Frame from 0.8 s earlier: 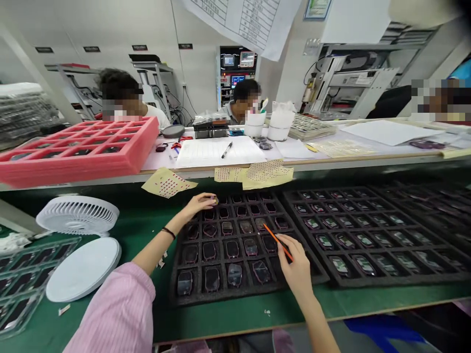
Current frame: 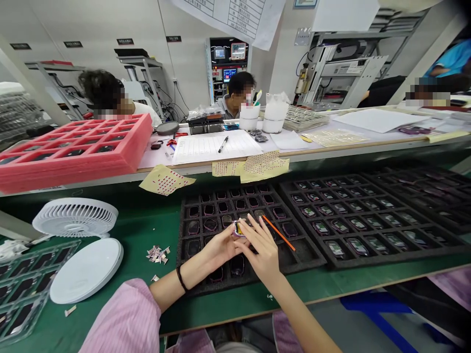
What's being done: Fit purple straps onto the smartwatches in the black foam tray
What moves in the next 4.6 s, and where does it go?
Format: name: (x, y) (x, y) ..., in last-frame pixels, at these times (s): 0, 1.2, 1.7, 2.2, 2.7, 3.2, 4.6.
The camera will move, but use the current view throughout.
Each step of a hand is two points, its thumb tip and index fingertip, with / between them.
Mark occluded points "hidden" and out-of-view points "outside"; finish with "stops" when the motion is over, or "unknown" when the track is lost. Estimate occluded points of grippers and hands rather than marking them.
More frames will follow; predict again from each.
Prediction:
purple smartwatch case: hidden (208, 190) (232, 197) (235, 202) (236, 202) (233, 201) (230, 201)
left hand: (237, 224)/(240, 226) (216, 194)/(216, 188) (228, 193)/(233, 195) (233, 200)/(236, 197) (234, 203)/(235, 196) (230, 198)/(234, 195) (228, 196)/(232, 202)
right hand: (241, 240)/(240, 223) (235, 201)/(230, 198) (241, 199)/(232, 191) (243, 203)/(232, 197) (240, 203)/(235, 200) (238, 208)/(233, 200) (236, 207)/(227, 197)

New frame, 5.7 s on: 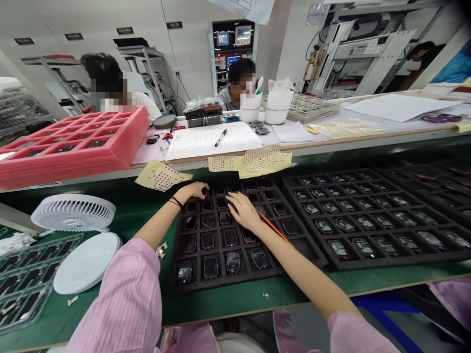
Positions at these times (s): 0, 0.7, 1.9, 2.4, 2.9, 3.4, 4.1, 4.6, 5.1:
purple smartwatch case: hidden (218, 187) (229, 197) (228, 199) (219, 183) (222, 187) hidden hidden hidden
left hand: (203, 196)/(210, 191) (218, 193)/(223, 188) (227, 193)/(231, 195) (227, 194)/(231, 199) (225, 190)/(226, 182) (218, 193)/(225, 191) (232, 188)/(234, 183) (233, 189)/(237, 184) (256, 186)/(259, 176)
right hand: (229, 205)/(224, 198) (232, 203)/(226, 198) (235, 199)/(228, 192) (231, 205)/(224, 192) (238, 195)/(237, 181) (239, 195)/(234, 187) (243, 191)/(238, 186) (240, 192)/(237, 186) (260, 183)/(259, 179)

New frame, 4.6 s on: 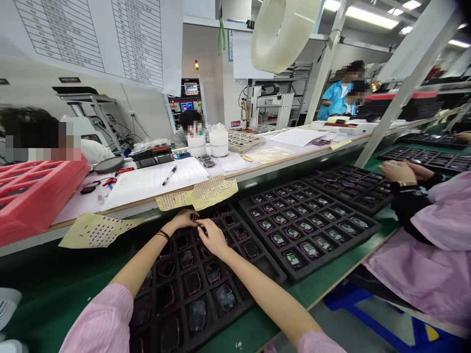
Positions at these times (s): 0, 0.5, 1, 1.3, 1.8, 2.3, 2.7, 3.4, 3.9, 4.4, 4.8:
stack of purple smartwatch cases: hidden (213, 217) (195, 234) (191, 254) (190, 267) (139, 300) (150, 299) (135, 324) (138, 327) (146, 317) (148, 316)
left hand: (196, 225)/(199, 219) (217, 217)/(218, 207) (203, 242)/(201, 224) (199, 262)/(199, 242) (194, 272)/(198, 253) (141, 317)/(139, 275) (98, 350)/outside (102, 331)/(116, 312) (118, 332)/(131, 309) (96, 341)/(108, 322) (98, 350)/(98, 351)
right hand: (199, 229)/(195, 223) (218, 215)/(217, 211) (196, 231)/(197, 228) (188, 255)/(189, 251) (180, 274)/(181, 264) (123, 313)/(129, 294) (148, 284)/(138, 289) (136, 314)/(136, 295) (132, 332)/(145, 290) (144, 305)/(146, 283) (151, 300)/(146, 286)

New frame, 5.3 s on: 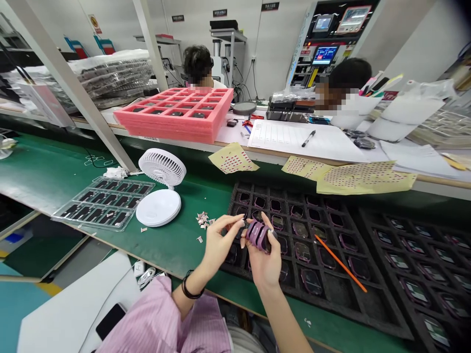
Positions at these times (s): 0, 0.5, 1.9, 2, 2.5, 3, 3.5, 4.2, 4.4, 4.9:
stack of purple smartwatch cases: (259, 235) (266, 238) (252, 241) (250, 244) (249, 254) (234, 278) (244, 255) (246, 250) stops
left hand: (241, 222)/(245, 217) (255, 232)/(264, 225) (216, 236)/(217, 234) (230, 246)/(233, 246) (240, 259)/(246, 263) (232, 289)/(220, 268) (212, 231)/(210, 230) (206, 229)/(206, 230) (213, 230)/(209, 228) (206, 227)/(210, 229)
right hand: (267, 230)/(263, 215) (271, 237)/(275, 220) (258, 229)/(245, 218) (255, 230)/(240, 222) (249, 240)/(236, 242) (231, 268)/(221, 263) (246, 241)/(235, 232) (249, 237)/(235, 230) stops

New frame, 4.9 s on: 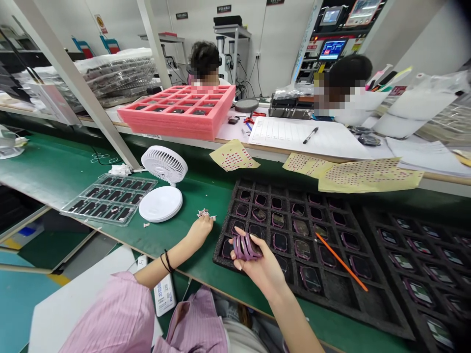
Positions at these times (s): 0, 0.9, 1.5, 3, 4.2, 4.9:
stack of purple smartwatch cases: (247, 247) (240, 261) (241, 259) (267, 232) (289, 203) (284, 206)
left hand: (207, 223)/(211, 225) (241, 251)/(242, 252) (243, 254)/(247, 256) (269, 249)/(279, 219) (284, 211)/(281, 193) (268, 196)/(272, 189)
right hand: (249, 234)/(236, 228) (242, 242)/(229, 251) (243, 242)/(229, 251) (266, 220)/(263, 206) (284, 203)/(281, 199) (278, 205)/(277, 201)

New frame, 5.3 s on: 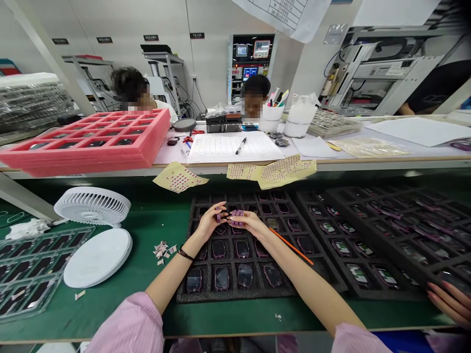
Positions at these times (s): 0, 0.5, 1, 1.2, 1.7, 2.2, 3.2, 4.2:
stack of purple smartwatch cases: (237, 219) (237, 218) (237, 219) (237, 218) (234, 204) (228, 198) hidden hidden
left hand: (222, 211)/(225, 203) (222, 212)/(225, 203) (221, 212)/(225, 203) (221, 212)/(225, 203) (208, 198)/(212, 189) (223, 205)/(226, 186) (223, 206)/(224, 197) (268, 196)/(272, 192)
right hand: (231, 218)/(231, 214) (230, 219)/(231, 214) (231, 219)/(231, 214) (230, 220)/(231, 214) (227, 206)/(228, 201) (221, 197)/(222, 195) (237, 199)/(234, 191) (299, 253)/(288, 246)

